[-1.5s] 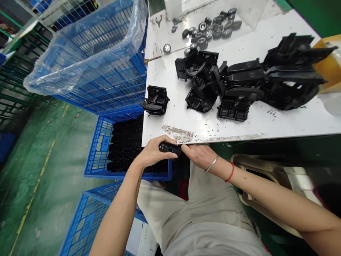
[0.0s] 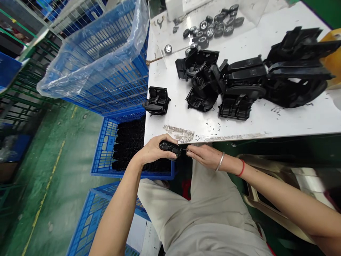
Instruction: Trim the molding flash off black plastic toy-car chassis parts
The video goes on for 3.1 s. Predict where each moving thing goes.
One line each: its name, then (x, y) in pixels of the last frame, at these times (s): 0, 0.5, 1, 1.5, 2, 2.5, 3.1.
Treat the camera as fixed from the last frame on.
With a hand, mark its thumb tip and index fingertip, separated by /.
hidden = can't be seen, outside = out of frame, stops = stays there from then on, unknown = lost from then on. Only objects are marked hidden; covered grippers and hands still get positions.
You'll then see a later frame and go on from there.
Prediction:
black plastic toy-car chassis part: (170, 148) (171, 148) (168, 159) (157, 99) (147, 104) (149, 107) (123, 153)
black plastic toy-car chassis part: (157, 102) (157, 102) (157, 102) (157, 102) (157, 102) (155, 90) (126, 136)
red-handled trimming knife: (186, 150) (185, 150) (196, 149) (184, 120) (169, 110) (172, 111) (137, 137)
left hand: (178, 156)/(176, 144) (177, 156)/(176, 144) (174, 166)/(170, 152) (144, 139)/(133, 109) (144, 83)/(149, 95) (149, 92)/(151, 100) (113, 144)/(118, 133)
right hand: (187, 154)/(194, 158) (186, 154)/(193, 157) (186, 150)/(188, 154) (158, 101)/(171, 107) (148, 94)/(157, 96) (149, 98)/(160, 99) (120, 144)/(132, 140)

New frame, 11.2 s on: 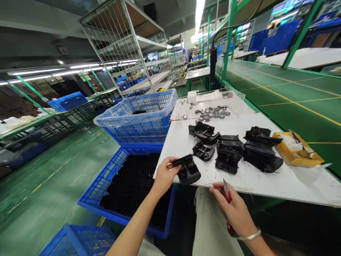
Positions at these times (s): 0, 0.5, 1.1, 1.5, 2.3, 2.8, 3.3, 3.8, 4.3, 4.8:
red-handled trimming knife: (228, 195) (198, 194) (199, 196) (202, 187) (192, 186) stops
black plastic toy-car chassis part: (186, 169) (184, 197) (188, 207) (184, 187) (182, 189) (182, 190) (182, 190) (181, 191) (181, 192) (182, 194)
left hand: (181, 165)/(179, 160) (177, 204)/(172, 184) (183, 203)/(183, 193) (187, 190)/(185, 179) (184, 192)/(183, 180) stops
right hand: (214, 188)/(212, 186) (187, 197)/(189, 188) (189, 201)/(192, 193) (196, 188)/(199, 190) (187, 189)/(196, 195) stops

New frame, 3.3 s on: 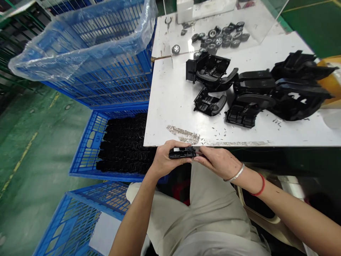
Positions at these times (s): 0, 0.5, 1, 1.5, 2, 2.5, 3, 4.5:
red-handled trimming knife: (199, 151) (199, 151) (198, 151) (197, 153) (198, 153) (202, 158) (200, 156) (203, 160)
black plastic toy-car chassis part: (182, 152) (182, 153) (182, 153) (182, 154) (182, 155) (182, 155) (182, 154) (188, 175)
left hand: (191, 162)/(187, 146) (191, 162)/(188, 147) (191, 162)/(188, 147) (191, 162)/(189, 147) (192, 163)/(189, 149) (192, 164)/(189, 149) (192, 162)/(189, 147) (196, 191)/(191, 153)
right hand: (196, 158)/(203, 160) (195, 158)/(201, 159) (196, 157)/(201, 159) (195, 157)/(202, 159) (195, 158)/(201, 162) (204, 158)/(210, 163) (204, 155)/(207, 161) (190, 166)/(191, 167)

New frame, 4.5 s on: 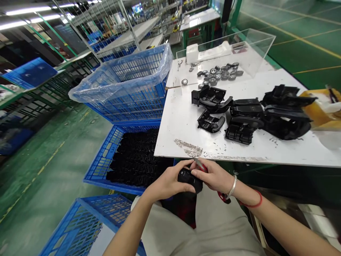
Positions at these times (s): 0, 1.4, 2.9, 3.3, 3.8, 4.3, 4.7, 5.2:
red-handled trimming knife: (203, 168) (192, 163) (192, 164) (191, 163) (191, 163) (191, 163) stops
black plastic toy-car chassis part: (190, 179) (179, 161) (177, 160) stops
left hand: (196, 194)/(193, 161) (184, 168)/(182, 155) (186, 167)/(182, 156) (186, 166)/(182, 156) (186, 168)/(183, 156) stops
right hand: (191, 172)/(192, 173) (200, 163)/(197, 165) (202, 166)/(197, 168) (199, 166)/(195, 167) (201, 168)/(196, 168) (200, 168)/(196, 169) (194, 167)/(194, 169) (198, 168)/(197, 170)

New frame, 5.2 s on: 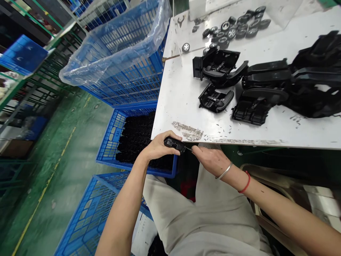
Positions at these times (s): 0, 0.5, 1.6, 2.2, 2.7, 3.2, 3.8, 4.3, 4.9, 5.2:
red-handled trimming knife: (191, 149) (188, 147) (189, 149) (216, 163) (223, 166) (224, 162) (237, 149) (205, 168) (204, 154) (199, 151)
black plastic toy-car chassis part: (175, 145) (176, 144) (176, 145) (161, 121) (167, 96) stops
black plastic toy-car chassis part: (220, 68) (220, 68) (220, 68) (220, 68) (220, 68) (224, 66) (200, 144) (188, 168) (179, 151) (180, 149)
left hand: (181, 153)/(180, 140) (180, 153)/(179, 140) (179, 154)/(179, 140) (165, 125)/(164, 113) (168, 101)/(172, 89) (202, 60)/(203, 53) (197, 167)/(210, 166) (187, 183)/(176, 150) (187, 160)/(184, 146) (187, 157)/(185, 144)
right hand: (197, 152)/(197, 154) (195, 149)/(193, 151) (189, 151)/(196, 155) (212, 163)/(217, 171) (217, 164)/(219, 171) (219, 160)/(220, 167) (221, 150)/(217, 140) (189, 179)/(193, 160) (204, 155)/(204, 159) (199, 154)/(203, 159)

